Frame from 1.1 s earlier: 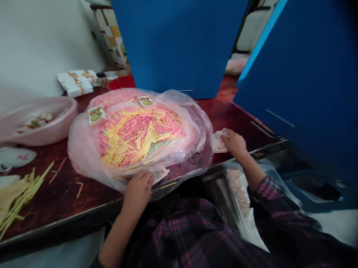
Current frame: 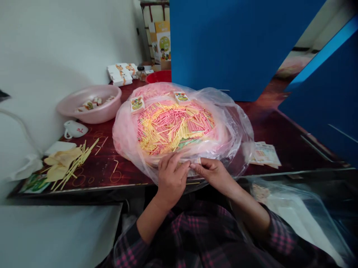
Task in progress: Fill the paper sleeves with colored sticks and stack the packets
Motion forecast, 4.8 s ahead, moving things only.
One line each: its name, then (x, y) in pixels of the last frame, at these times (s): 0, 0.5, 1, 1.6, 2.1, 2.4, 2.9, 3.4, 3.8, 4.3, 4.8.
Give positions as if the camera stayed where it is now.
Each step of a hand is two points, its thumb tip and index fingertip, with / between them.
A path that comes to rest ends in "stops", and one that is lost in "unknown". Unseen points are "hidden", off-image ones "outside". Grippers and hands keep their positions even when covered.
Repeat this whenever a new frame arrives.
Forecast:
printed paper sleeve packet: (191, 163) (185, 166) (176, 159) (175, 158) (171, 154) (167, 152) (175, 152) (176, 152) (176, 154) (184, 152) (184, 156)
bunch of yellow sticks: hidden hidden hidden hidden (175, 112) (177, 118) (193, 120) (202, 121) (201, 119) (192, 128) (188, 133)
left hand: (187, 166)/(190, 161) (182, 163)/(184, 157) (171, 158)/(173, 160) (171, 158)/(173, 159) (169, 155)/(168, 155) (166, 151)/(163, 152) (174, 151)/(171, 153) (176, 151)/(173, 153) (176, 152)/(173, 155) (186, 151)/(183, 153) (187, 153)/(183, 155)
right hand: (190, 165)/(189, 172) (188, 161)/(188, 163) (184, 131)/(172, 129) (177, 134)/(174, 136) (172, 117)/(173, 122) (173, 122)/(178, 126) (192, 116)/(189, 121) (199, 120)/(195, 122) (200, 115)/(197, 119) (190, 124)/(187, 127) (185, 129)/(184, 130)

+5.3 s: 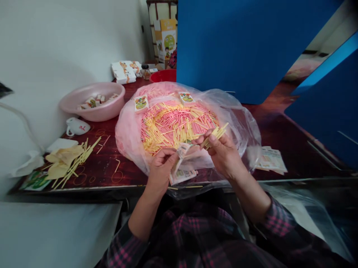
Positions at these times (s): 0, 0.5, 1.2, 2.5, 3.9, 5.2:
printed paper sleeve packet: (181, 155) (185, 163) (192, 166) (191, 169) (176, 147) (261, 155)
bunch of yellow sticks: (214, 136) (208, 174) (212, 150) (198, 146) (174, 137) hidden
left hand: (180, 155)/(176, 156) (183, 161)/(178, 162) (188, 162)/(185, 164) (189, 159)/(184, 162) (173, 138)/(170, 140) (180, 174)/(182, 175)
right hand: (209, 138)/(204, 138) (203, 176)/(199, 176) (211, 148)/(206, 147) (190, 147)/(192, 129) (179, 140)/(179, 130) (268, 151)/(269, 147)

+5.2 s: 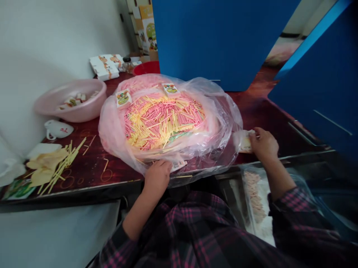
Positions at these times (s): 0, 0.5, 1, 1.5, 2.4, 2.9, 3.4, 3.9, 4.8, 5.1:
printed paper sleeve packet: (177, 163) (177, 165) (176, 159) (170, 160) (160, 150) (159, 147) (153, 144) (162, 145) (161, 147) (160, 148)
bunch of yellow sticks: hidden hidden hidden hidden hidden (161, 120) (160, 113) (172, 118) (164, 130) (155, 142)
left hand: (170, 166)/(172, 167) (170, 161)/(171, 164) (176, 163)/(178, 162) (165, 155)/(167, 151) (153, 151)/(156, 152) (153, 149)/(157, 151) (149, 144)/(152, 145) (157, 147)/(160, 146) stops
right hand: (251, 135)/(252, 131) (229, 140)/(223, 136) (177, 158)/(178, 164) (170, 154)/(176, 161) (165, 129)/(158, 133) (161, 123)/(157, 125) (155, 118)/(160, 123) (170, 114)/(167, 118) (159, 131)/(156, 131) (158, 130)/(152, 130)

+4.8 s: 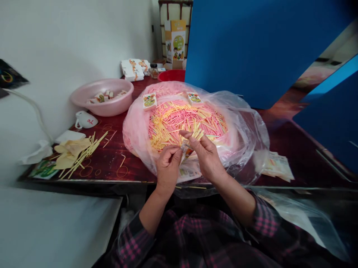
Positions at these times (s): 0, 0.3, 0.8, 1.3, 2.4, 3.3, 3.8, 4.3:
printed paper sleeve packet: (186, 153) (186, 154) (187, 124) (191, 134) (289, 152) (280, 165) stops
printed paper sleeve packet: (189, 173) (189, 173) (189, 173) (189, 173) (189, 173) (192, 172) (201, 170) (192, 174)
bunch of yellow sticks: (194, 137) (184, 147) (186, 115) hidden hidden hidden hidden hidden
left hand: (181, 151)/(183, 153) (181, 151)/(184, 152) (185, 120)/(185, 127) (185, 132)/(185, 133) (192, 170)/(190, 165) (186, 167)/(187, 169) (199, 172)/(200, 170) (190, 167)/(192, 160)
right hand: (189, 138)/(184, 136) (190, 137)/(182, 135) (185, 110)/(188, 112) (189, 130)/(188, 126) (285, 150)/(281, 151) (207, 173)/(200, 173) (203, 168)/(200, 167) (195, 167)/(194, 169)

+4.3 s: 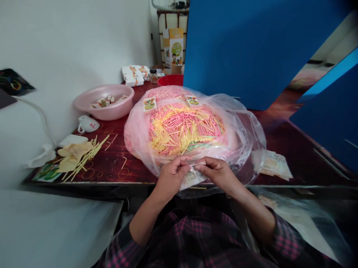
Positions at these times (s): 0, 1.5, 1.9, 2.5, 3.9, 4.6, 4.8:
printed paper sleeve packet: (191, 173) (184, 157) (181, 156) (185, 159) (184, 159) (175, 154) (176, 154)
bunch of pink and yellow sticks: hidden (196, 124) (197, 116) (198, 133) (180, 147) hidden hidden
left hand: (190, 166)/(192, 160) (179, 153)/(180, 155) (179, 150)/(176, 151) (183, 154)/(178, 153) (182, 151)/(177, 153) (173, 149)/(169, 151) (174, 149)/(170, 151)
right hand: (194, 167)/(194, 169) (197, 126)/(197, 130) (194, 117)/(195, 121) (196, 133)/(192, 135) (185, 146)/(176, 144) (191, 126)/(192, 130) (192, 122)/(193, 127)

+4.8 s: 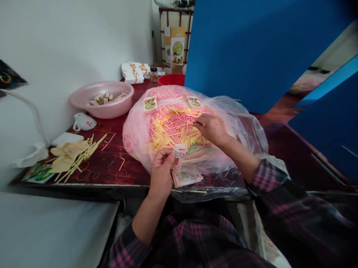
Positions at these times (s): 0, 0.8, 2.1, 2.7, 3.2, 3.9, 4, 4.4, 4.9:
printed paper sleeve packet: (178, 157) (183, 160) (219, 174) (238, 180) (244, 187) (282, 167) (285, 169) stops
printed paper sleeve packet: (189, 178) (189, 178) (189, 178) (189, 178) (189, 178) (189, 178) (189, 178) (202, 177) (210, 182)
small pinch of sticks: (195, 122) (188, 143) hidden hidden hidden hidden hidden hidden hidden
left hand: (177, 153)/(171, 154) (183, 153)/(178, 154) (212, 173)/(204, 177) (220, 182)/(216, 190) (225, 178)/(219, 180) (187, 174)/(187, 174) (187, 172)/(187, 173) (189, 173)/(189, 177) (199, 174)/(192, 156)
right hand: (194, 124)/(195, 129) (184, 149)/(181, 137) (213, 160)/(210, 161) (238, 173)/(230, 166) (240, 185)/(231, 182) (282, 162)/(286, 155) (288, 161)/(287, 153) (230, 178)/(222, 174) (208, 175)/(205, 179)

